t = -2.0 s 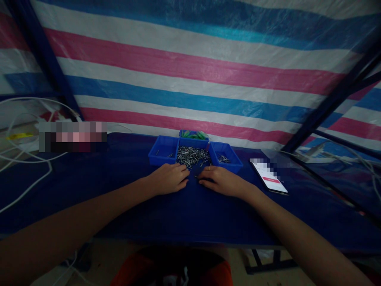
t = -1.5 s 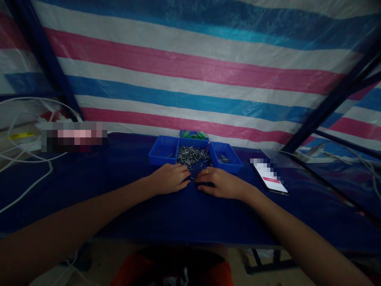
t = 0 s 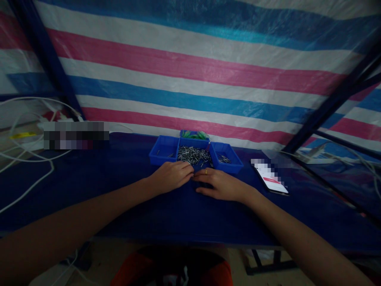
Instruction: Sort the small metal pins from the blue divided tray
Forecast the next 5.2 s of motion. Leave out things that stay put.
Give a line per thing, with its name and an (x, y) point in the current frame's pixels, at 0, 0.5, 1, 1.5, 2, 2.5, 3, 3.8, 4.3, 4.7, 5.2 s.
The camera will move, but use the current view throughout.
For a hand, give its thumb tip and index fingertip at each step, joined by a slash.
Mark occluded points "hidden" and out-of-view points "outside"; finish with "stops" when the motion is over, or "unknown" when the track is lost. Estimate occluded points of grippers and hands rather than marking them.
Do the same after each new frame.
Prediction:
small metal pin: (192, 175) (192, 173) (190, 174) (193, 175) (196, 175) (197, 179) (196, 184) (196, 176) stops
left hand: (192, 175)/(189, 175) (191, 174)/(192, 171) (189, 176)/(190, 175) (195, 182)/(193, 180) (192, 178)/(189, 178) (195, 182)/(194, 180) (192, 185)/(192, 184) (194, 180)/(191, 178) (197, 182)/(194, 179) stops
right hand: (198, 192)/(190, 182) (197, 191)/(189, 178) (198, 188)/(191, 179) (196, 183)/(196, 186) (200, 176)/(196, 178) (198, 182)/(199, 186) (197, 186)/(198, 188) (200, 179)/(197, 181) (198, 182)/(199, 188) (198, 182)/(199, 189) (198, 181)/(198, 185)

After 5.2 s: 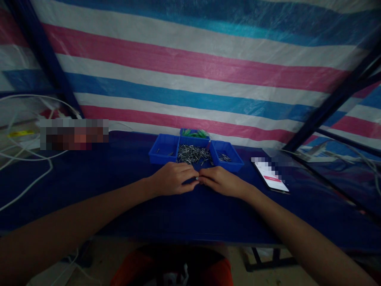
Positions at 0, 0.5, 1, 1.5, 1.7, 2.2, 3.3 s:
left hand: (196, 181)/(196, 178) (194, 185)/(192, 185) (192, 179)/(192, 179) (197, 182)/(197, 180) (196, 180)/(196, 179) (171, 149)/(170, 150) (188, 178)/(186, 177)
right hand: (199, 180)/(198, 184) (199, 182)/(200, 184) (201, 179)/(198, 180) (199, 182)/(200, 185) (198, 181)/(197, 182) (196, 183)/(190, 173) (199, 187)/(191, 183)

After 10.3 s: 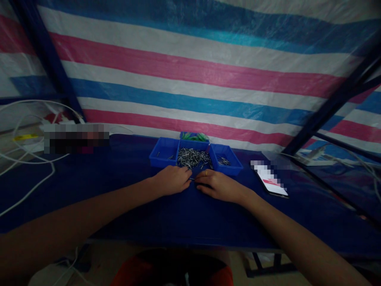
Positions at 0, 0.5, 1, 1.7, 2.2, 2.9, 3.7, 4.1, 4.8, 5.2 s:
left hand: (190, 180)/(186, 179) (188, 179)/(188, 179) (191, 182)/(190, 182) (196, 185)/(197, 184) (196, 185)/(199, 182) (192, 182)/(191, 182) (194, 179)/(194, 177) (182, 159)/(180, 158) (186, 178)/(185, 175) (186, 178)/(185, 176)
right hand: (199, 188)/(193, 184) (198, 187)/(191, 184) (198, 183)/(196, 183) (196, 185)/(197, 188) (196, 185)/(199, 188) (200, 180)/(197, 182) (201, 180)/(199, 183) (197, 182)/(192, 177) (195, 187)/(190, 180) (198, 190)/(192, 185)

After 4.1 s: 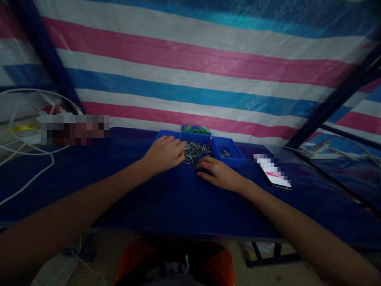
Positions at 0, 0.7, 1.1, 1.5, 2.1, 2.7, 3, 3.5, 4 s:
small metal pin: hidden hidden (192, 170) (193, 168) (196, 168) (195, 170) (196, 170) (197, 170) (201, 173)
left hand: (182, 151)/(181, 151) (187, 171)/(186, 168) (187, 171)/(186, 169) (188, 172)/(186, 171) (190, 171)/(189, 171) (192, 171)/(191, 170) (194, 171)/(194, 170) (197, 173)/(194, 171) (196, 176)/(198, 173)
right hand: (198, 174)/(193, 170) (196, 179)/(191, 172) (199, 182)/(193, 178) (200, 179)/(194, 176) (201, 173)/(199, 175) (199, 174)/(198, 174) (199, 176)/(198, 178) stops

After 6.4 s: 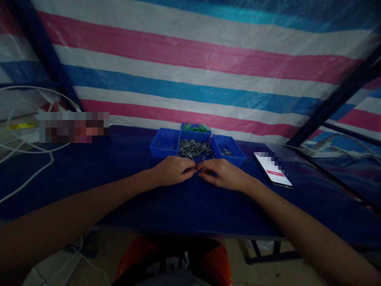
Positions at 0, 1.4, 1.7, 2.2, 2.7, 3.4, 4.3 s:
left hand: (195, 172)/(192, 173) (194, 173)/(193, 174) (195, 173)/(194, 174) (195, 173)/(193, 176) (196, 172)/(194, 174) (192, 165)/(191, 165) (192, 175)/(189, 173)
right hand: (202, 175)/(197, 173) (202, 170)/(202, 171) (202, 173)/(200, 172) (201, 176)/(197, 174) (201, 173)/(198, 172) (201, 175)/(197, 170) (193, 175)/(188, 165)

